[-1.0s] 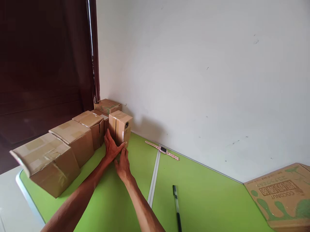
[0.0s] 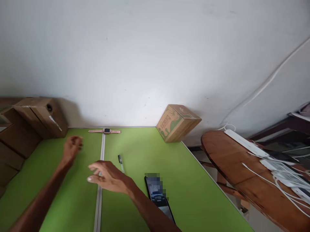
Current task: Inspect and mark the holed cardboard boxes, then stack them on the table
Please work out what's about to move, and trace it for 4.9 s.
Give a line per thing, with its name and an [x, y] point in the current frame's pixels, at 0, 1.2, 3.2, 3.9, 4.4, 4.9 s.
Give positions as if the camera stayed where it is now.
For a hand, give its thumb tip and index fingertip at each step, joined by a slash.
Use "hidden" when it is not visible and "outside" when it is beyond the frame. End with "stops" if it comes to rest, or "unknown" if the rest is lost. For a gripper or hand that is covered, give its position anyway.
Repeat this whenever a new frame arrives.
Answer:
green-printed coconut cardboard box: [177, 123] [182, 127] outside outside outside outside
left hand: [85, 136]/[84, 137] [170, 117]/[167, 114] outside/[122, 221] outside/[110, 214] outside/[74, 214] unknown
right hand: [85, 182]/[87, 168] [176, 137]/[200, 131] outside outside outside outside

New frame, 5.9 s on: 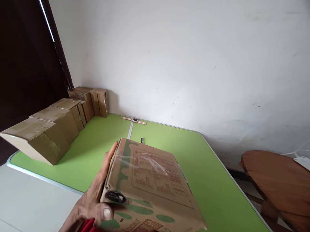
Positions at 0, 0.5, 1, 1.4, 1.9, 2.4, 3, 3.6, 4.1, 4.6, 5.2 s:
green-printed coconut cardboard box: [128, 192] [129, 190] [125, 187] [124, 200] [128, 189] [134, 181] [138, 183] [127, 194] [128, 193] [137, 188] [134, 183]
black and clear pen: [142, 140] [142, 140] [142, 140] [142, 140] [142, 140] [142, 140] [164, 135] [155, 177] [163, 178] [200, 139] [151, 148]

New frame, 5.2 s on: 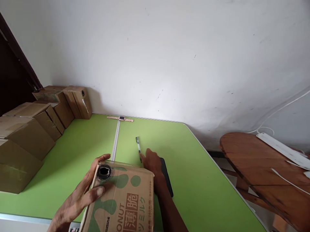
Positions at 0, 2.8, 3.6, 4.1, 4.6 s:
green-printed coconut cardboard box: [121, 200] [107, 217] [105, 212] [91, 203] [87, 181]
black smartphone: [166, 176] [176, 192] [163, 186] [155, 182] [155, 182]
left hand: [100, 184]/[106, 157] [87, 183]/[95, 161] [82, 183]/[99, 163] [71, 176]/[85, 166] [54, 163]/[67, 159]
right hand: [143, 155]/[146, 156] [191, 182]/[166, 177] unknown

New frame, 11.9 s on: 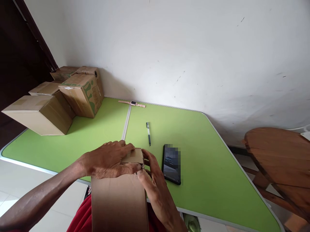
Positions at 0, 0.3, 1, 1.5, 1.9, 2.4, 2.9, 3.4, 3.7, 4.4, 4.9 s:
plain taped cardboard box with a corner hole: [120, 193] [117, 191] [121, 192] [121, 189] [122, 189] [121, 189] [119, 185] [120, 190] [120, 187] [112, 185] [108, 192]
black and clear pen: [149, 133] [149, 133] [183, 146] [181, 187] [185, 184] [187, 138] [147, 131] [147, 135] stops
black smartphone: [171, 164] [171, 164] [171, 164] [171, 164] [171, 164] [171, 164] [171, 164] [173, 163] [171, 162] hidden [145, 214]
left hand: [140, 167]/[135, 160] [134, 166]/[133, 160] [120, 177]/[133, 152] [123, 178]/[133, 152] [124, 176]/[132, 153] [122, 176]/[132, 153] [120, 175]/[131, 153] [119, 175]/[130, 153] [120, 174]/[130, 152] [119, 173]/[128, 152] [121, 174]/[128, 154]
right hand: [138, 165]/[136, 150] [143, 158]/[136, 150] [164, 140]/[162, 143] [149, 169]/[146, 166] [151, 169]/[147, 169] [162, 137]/[157, 142] [144, 137]/[148, 139] [167, 166]/[176, 169] [167, 164]/[168, 163] [184, 180]/[141, 170] [160, 183]/[119, 194]

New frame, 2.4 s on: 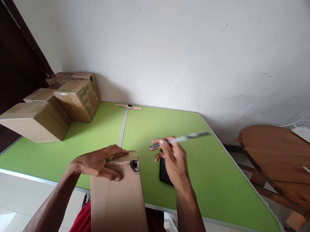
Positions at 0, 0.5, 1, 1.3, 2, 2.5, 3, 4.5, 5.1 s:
plain taped cardboard box with a corner hole: [118, 195] [115, 190] [116, 196] [116, 193] [108, 191] [105, 199] [104, 201] [110, 189] [179, 129]
black and clear pen: [179, 140] [143, 134] [144, 138] stops
black smartphone: [166, 169] [166, 169] [169, 166] [166, 165] hidden [131, 225] [134, 209] [158, 172] [161, 175]
left hand: [118, 181]/[128, 156] [116, 180]/[127, 157] [115, 180]/[127, 157] [116, 179]/[126, 156] [115, 178]/[125, 156] [116, 180]/[124, 158] [116, 181]/[125, 159] [105, 171]/[119, 151] [182, 112]/[168, 92]
right hand: [157, 139]/[153, 144] [141, 140]/[145, 142] [164, 169]/[174, 171] [164, 166]/[165, 165] [177, 182]/[135, 174] [153, 187]/[113, 200] [156, 185]/[125, 189] [161, 169]/[162, 169] [176, 166]/[182, 158]

